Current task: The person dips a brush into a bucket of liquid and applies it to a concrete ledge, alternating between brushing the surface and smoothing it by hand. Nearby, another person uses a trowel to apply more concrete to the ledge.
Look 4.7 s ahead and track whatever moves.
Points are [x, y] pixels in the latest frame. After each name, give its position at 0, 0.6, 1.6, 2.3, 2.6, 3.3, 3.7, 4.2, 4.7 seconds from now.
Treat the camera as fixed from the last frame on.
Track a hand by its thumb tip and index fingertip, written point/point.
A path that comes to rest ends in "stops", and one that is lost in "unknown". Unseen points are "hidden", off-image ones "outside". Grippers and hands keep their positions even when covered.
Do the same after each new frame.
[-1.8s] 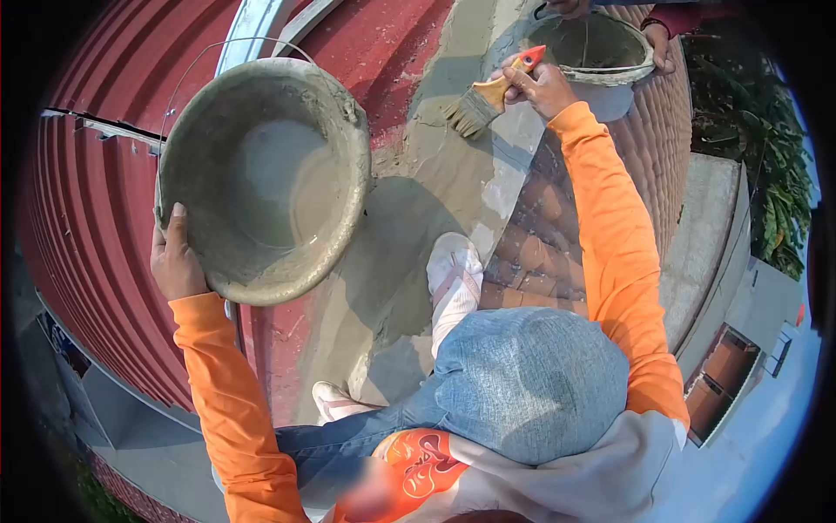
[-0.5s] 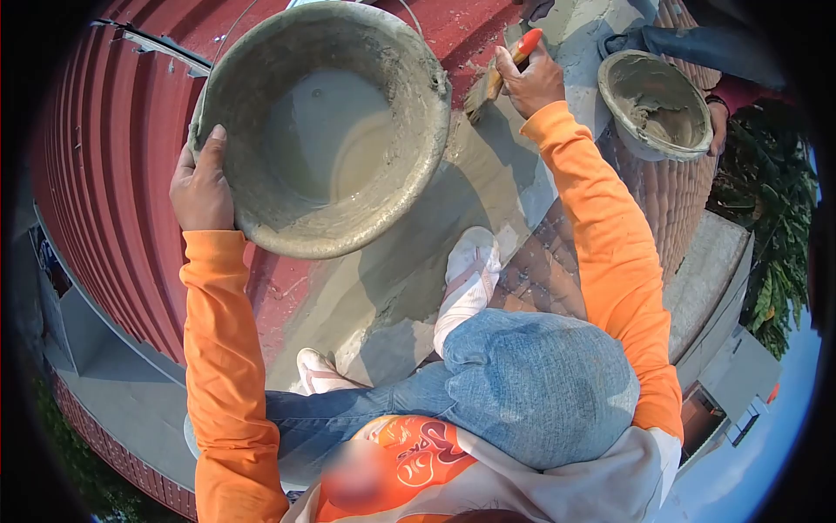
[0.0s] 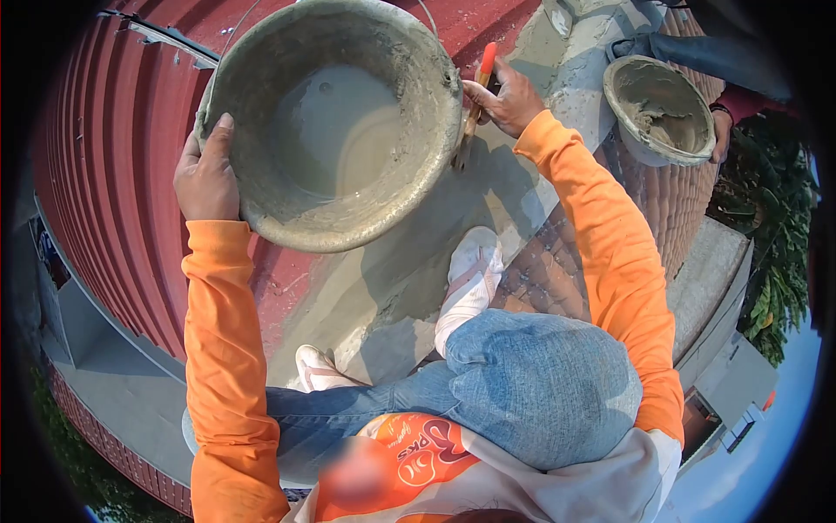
wooden paintbrush with red-tipped handle: [474, 110] [486, 105] [504, 81] [513, 65] [513, 57] [476, 73] [516, 56] [556, 62] [576, 109]
right hand: [464, 79]/[486, 73] [480, 91]/[501, 87] [513, 54]/[522, 63] [516, 37]/[525, 45] [517, 25]/[529, 34] [488, 78]/[485, 70] [516, 31]/[525, 36] [577, 56]/[572, 54] [612, 89]/[604, 90]

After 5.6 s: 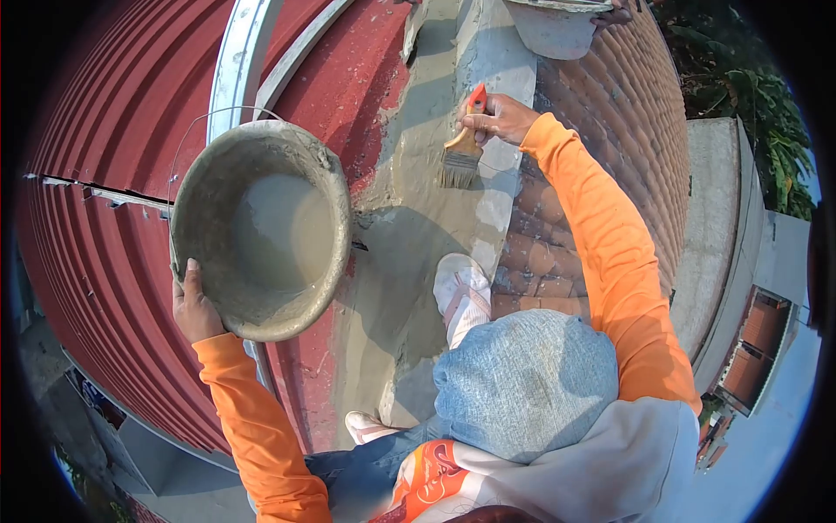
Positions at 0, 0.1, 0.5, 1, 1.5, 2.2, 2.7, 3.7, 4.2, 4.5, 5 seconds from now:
wooden paintbrush with red-tipped handle: [466, 139] [460, 78] [468, 38] [261, 208] [313, 151] [468, 55] [446, 119] outside [463, 52] [452, 78] [440, 146]
right hand: [467, 112]/[469, 119] [469, 77]/[469, 82] [479, 19]/[480, 26] [265, 233]/[269, 210] [344, 84]/[339, 108] [463, 34]/[471, 36] [459, 122]/[455, 113] outside [456, 32]/[470, 36] [447, 46]/[454, 53] [462, 163]/[445, 149]

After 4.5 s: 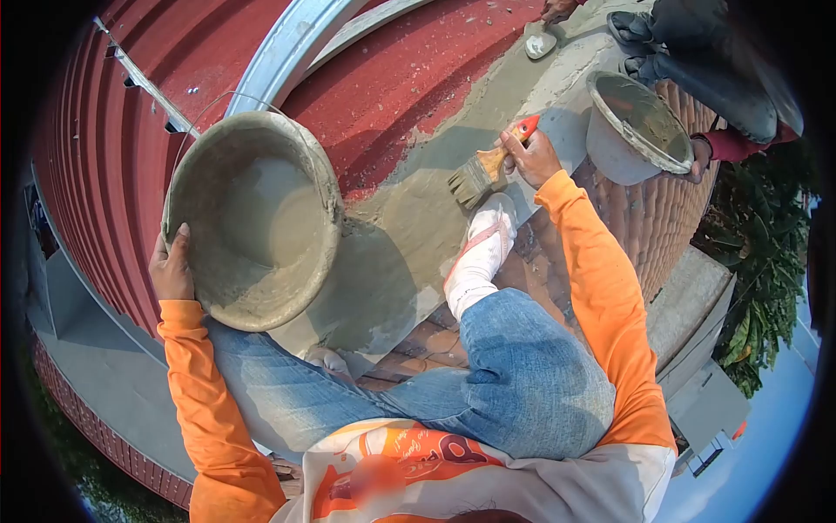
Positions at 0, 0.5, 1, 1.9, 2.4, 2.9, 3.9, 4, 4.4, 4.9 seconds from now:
wooden paintbrush with red-tipped handle: [491, 162] [438, 231] [506, 102] [508, 70] [263, 210] [392, 53] [454, 96] [458, 87] [456, 85] [480, 75]
right hand: [509, 130]/[510, 138] [447, 253]/[440, 240] [516, 94]/[517, 96] [532, 46]/[532, 48] [265, 210]/[261, 201] [428, 2]/[420, 17] [439, 75]/[459, 83] [440, 75]/[462, 79] [452, 57]/[471, 68] [472, 47]/[487, 59]

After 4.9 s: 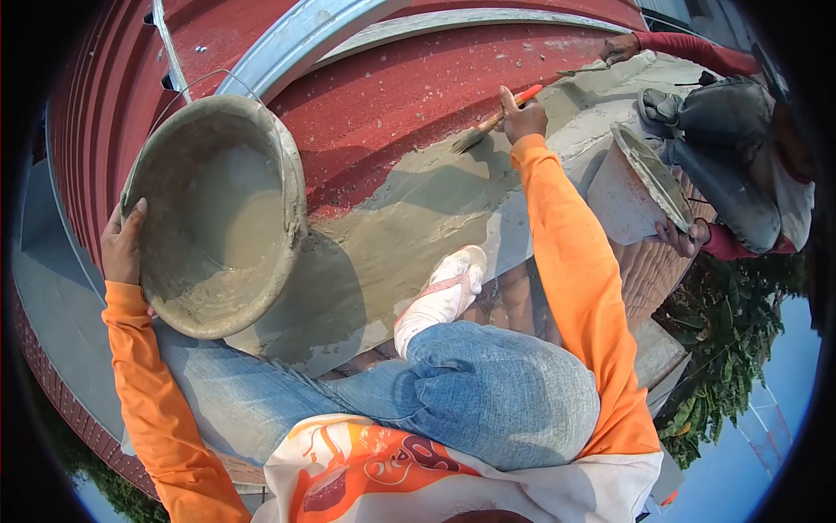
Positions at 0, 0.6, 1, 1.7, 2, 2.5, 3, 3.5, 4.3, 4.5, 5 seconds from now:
wooden paintbrush with red-tipped handle: [492, 120] [433, 139] [521, 84] [560, 127] [445, 206] [543, 129] [551, 125] [467, 210] [507, 177] [536, 175] [550, 179]
right hand: [494, 90]/[505, 105] [438, 128]/[447, 127] [513, 82]/[520, 83] [568, 122]/[567, 127] [445, 218]/[451, 205] [537, 140]/[542, 136] [553, 120]/[556, 129] [482, 199]/[489, 201] [533, 141]/[538, 156] [546, 148]/[551, 161] [568, 180]/[567, 182]

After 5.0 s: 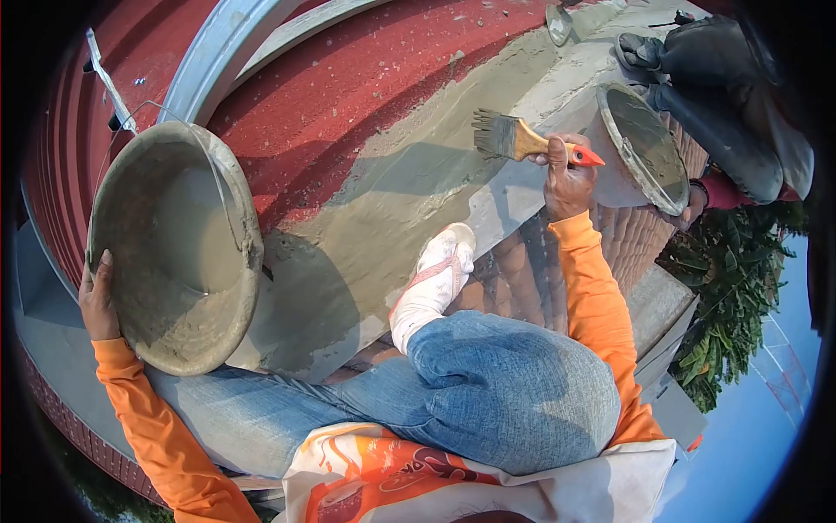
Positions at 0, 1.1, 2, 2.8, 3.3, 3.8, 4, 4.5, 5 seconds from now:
wooden paintbrush with red-tipped handle: [528, 141] [498, 165] [506, 154] [529, 147] [415, 216] [496, 110] [442, 180] [467, 174] [427, 222]
right hand: [549, 141]/[547, 142] [507, 124]/[520, 139] [527, 120]/[534, 131] [542, 116]/[545, 129] [423, 218]/[437, 206] [489, 119]/[500, 112] [436, 204]/[445, 194] [486, 165]/[487, 169] [457, 209]/[456, 204]

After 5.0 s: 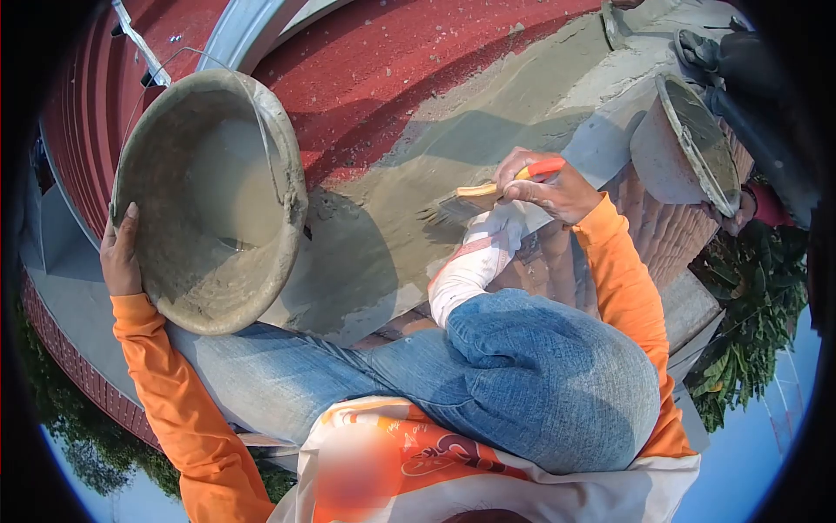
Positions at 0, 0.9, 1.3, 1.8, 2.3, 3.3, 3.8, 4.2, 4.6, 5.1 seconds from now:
cement-coated bucket with wire handle: [209, 201] [207, 201] [207, 201] [208, 201] [211, 201] [219, 201] [221, 206] [222, 205] [204, 232] [203, 239]
wooden paintbrush with red-tipped handle: [486, 191] [559, 116] [576, 91] [578, 39] [468, 105] [352, 197] [342, 291] [339, 231] [442, 89] [183, 205]
right hand: [519, 180]/[517, 175] [585, 68]/[591, 90] [595, 51]/[602, 73] [567, 48]/[577, 50] [485, 67]/[493, 90] [375, 212]/[379, 202] [373, 316]/[361, 310] [347, 228]/[348, 218] [500, 82]/[489, 80] [153, 199]/[164, 161]

